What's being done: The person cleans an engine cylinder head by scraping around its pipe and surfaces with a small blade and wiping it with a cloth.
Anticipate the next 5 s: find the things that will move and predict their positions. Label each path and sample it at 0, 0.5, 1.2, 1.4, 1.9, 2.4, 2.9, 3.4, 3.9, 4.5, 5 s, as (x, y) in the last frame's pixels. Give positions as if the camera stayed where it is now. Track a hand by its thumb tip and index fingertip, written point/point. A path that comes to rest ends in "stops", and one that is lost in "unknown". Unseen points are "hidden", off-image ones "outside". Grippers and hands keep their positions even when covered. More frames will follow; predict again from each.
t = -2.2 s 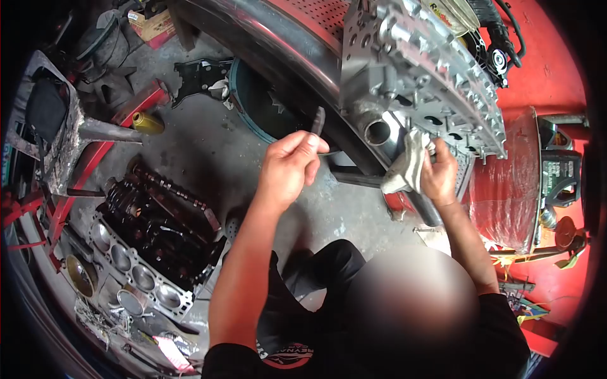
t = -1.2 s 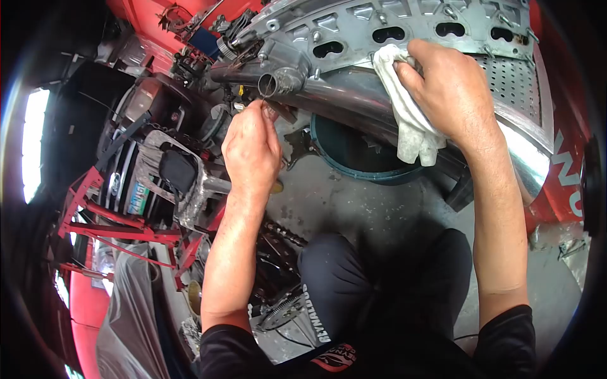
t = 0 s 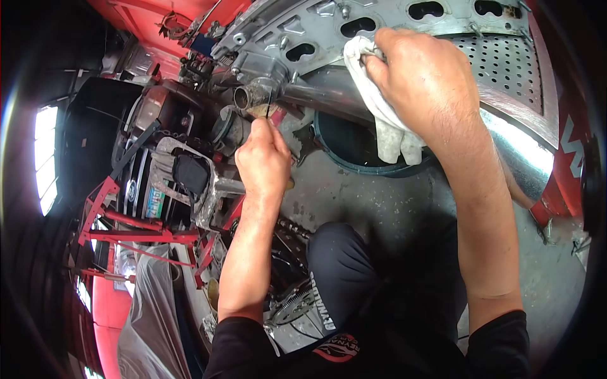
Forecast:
small scraping blade with yellow handle: (268, 107) (252, 106) (245, 108) (253, 110) (260, 109) (258, 113) (258, 109) (258, 105) (257, 108) (298, 143) (270, 106)
dirty white cloth: (381, 104) (395, 130) (380, 103) (378, 101) (378, 104) (375, 93) (378, 101) (381, 104) (386, 103) (408, 96) (408, 88)
left hand: (266, 121)/(265, 128) (264, 118)/(260, 116) (245, 123)/(245, 114) (253, 124)/(252, 112) (267, 124)/(263, 123) (264, 120)/(264, 119) (258, 133)/(256, 114) (255, 124)/(251, 112) (253, 122)/(246, 112) (270, 119)/(283, 117) (269, 105)/(280, 109)
right hand: (377, 58)/(393, 54) (389, 68)/(401, 93) (375, 57)/(398, 53) (375, 56)/(397, 52) (374, 61)/(393, 55) (372, 71)/(389, 48) (382, 63)/(383, 39) (381, 53)/(383, 33) (376, 53)/(383, 32) (392, 48)/(395, 31) (388, 48)/(391, 31)

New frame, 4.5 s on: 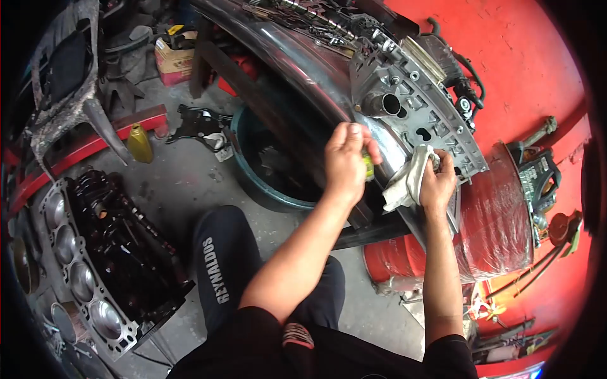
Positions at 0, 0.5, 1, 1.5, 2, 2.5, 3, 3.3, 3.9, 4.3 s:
small scraping blade with yellow handle: (366, 163) (374, 121) (371, 114) (380, 113) (372, 110) (379, 115) (377, 117) (397, 131) (337, 133) (283, 155)
dirty white cloth: (408, 180) (414, 178) (410, 178) (412, 176) (416, 172) (417, 171) (422, 173) (424, 164) (423, 145) (380, 135)
left hand: (357, 125)/(369, 135) (374, 120)/(389, 136) (373, 120)/(385, 138) (378, 126)/(385, 144) (381, 122)/(392, 137) (382, 126)/(393, 141) (380, 124)/(393, 134) (397, 130)/(403, 140) (354, 145)/(361, 150) (291, 165)/(301, 171)
right hand: (428, 159)/(434, 154) (428, 158)/(434, 153) (428, 158)/(432, 155) (428, 157)/(432, 153) (427, 156)/(431, 152) (427, 159)/(431, 155) (427, 156)/(432, 152) (429, 158)/(433, 153) (437, 129)/(442, 113) (390, 132)/(393, 108)

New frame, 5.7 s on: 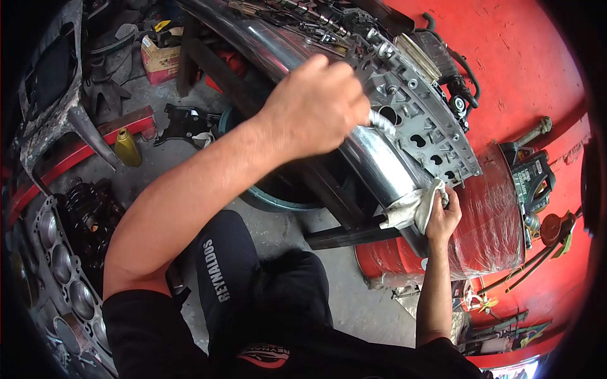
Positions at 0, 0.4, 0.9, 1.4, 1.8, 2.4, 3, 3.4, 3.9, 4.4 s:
small scraping blade with yellow handle: (379, 121) (374, 123) (369, 125) (358, 120) (349, 117) (333, 129) (357, 120) (361, 121) (324, 156) (358, 120)
dirty white cloth: hidden (416, 207) (416, 207) (417, 207) (416, 207) (420, 205) (382, 175) (385, 177) (366, 126) (343, 260)
left hand: (359, 122)/(352, 109) (359, 129)/(354, 117) (353, 127)/(347, 118) (355, 121)/(349, 113) (329, 120)/(325, 113) (330, 127)/(320, 124) (361, 131)/(369, 145) (373, 136)/(375, 151) (331, 163)/(341, 178) (344, 118)/(332, 121)

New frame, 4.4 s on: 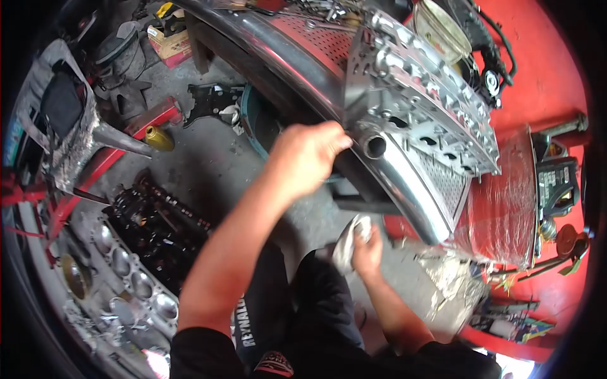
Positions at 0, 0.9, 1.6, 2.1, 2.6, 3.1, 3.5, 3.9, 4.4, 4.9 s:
small scraping blade with yellow handle: (353, 138) (370, 225) (321, 136) (329, 132) (325, 149) (284, 201) (367, 192) (364, 169) (361, 146) (359, 128)
dirty white cloth: (349, 243) (429, 296) (367, 166) (374, 151) (370, 155) (347, 241) (369, 267) (326, 338) (313, 333) (347, 297)
left hand: (337, 138)/(327, 140) (392, 253)/(382, 244) (334, 148)/(334, 154) (342, 138)/(351, 143) (344, 148)/(366, 151) (328, 224)/(326, 237) (358, 201)/(365, 191) (337, 102)/(339, 103) (338, 110)/(339, 108) (336, 115)/(338, 115)
right hand: (363, 234)/(366, 226) (447, 247)/(435, 214) (403, 196)/(397, 183) (404, 155)/(418, 146) (380, 146)/(392, 141) (394, 230)/(373, 227) (380, 263)/(357, 273) (352, 325)/(335, 334) (333, 327)/(327, 325) (350, 310)/(343, 305)

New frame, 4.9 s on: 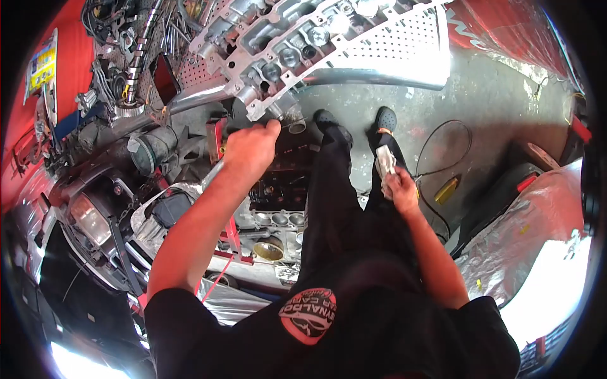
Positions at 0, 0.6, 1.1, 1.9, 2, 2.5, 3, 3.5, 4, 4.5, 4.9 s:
small scraping blade with yellow handle: (282, 119) (274, 122) (284, 176) (279, 122) (281, 121) (279, 123) (259, 147) (298, 152) (297, 123) stops
dirty white cloth: (385, 167) (366, 142) (298, 110) (374, 148) (371, 148) (382, 146) (296, 99) (376, 137) (369, 74) stops
left hand: (265, 142)/(267, 134) (260, 136)/(262, 129) (280, 181)/(281, 182) (276, 127)/(266, 138) (277, 128)/(266, 137) (273, 135)/(264, 136) (258, 155)/(251, 160) (304, 168)/(303, 168) (320, 123)/(312, 122) (316, 123)/(317, 128) (319, 127)/(314, 129)
right hand: (387, 178)/(388, 172) (375, 155)/(376, 139) (314, 122)/(291, 120) (380, 151)/(375, 141) (379, 151)/(374, 141) (390, 152)/(386, 141) (314, 122)/(297, 109) (380, 147)/(374, 139) (381, 63)/(366, 53) stops

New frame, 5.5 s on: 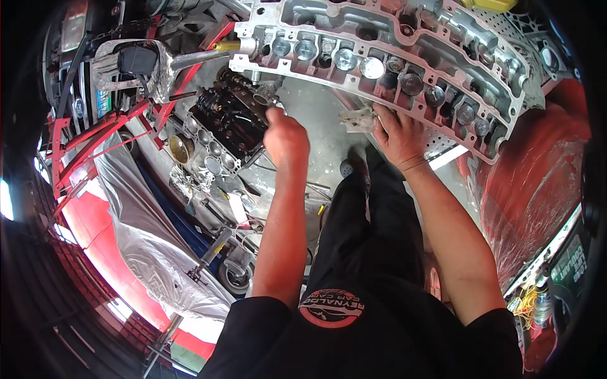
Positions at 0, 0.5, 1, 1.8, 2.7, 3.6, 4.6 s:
small scraping blade with yellow handle: (269, 103) (267, 104) (253, 97) (260, 91) (269, 112) (274, 96) (272, 98)
dirty white cloth: (359, 119) (359, 120) (359, 119) (311, 194) (351, 207) (371, 131) (370, 131)
left hand: (283, 121)/(279, 115) (282, 117)/(280, 117) (240, 112)/(238, 112) (237, 95)/(238, 91) (268, 130)/(270, 132) (275, 101)/(277, 112) (275, 103)/(274, 113)
right hand: (379, 122)/(376, 104) (380, 122)/(377, 100) (381, 120)/(382, 107) (317, 201)/(323, 194) (357, 211)/(362, 207) (390, 123)/(394, 115) (388, 122)/(392, 114)

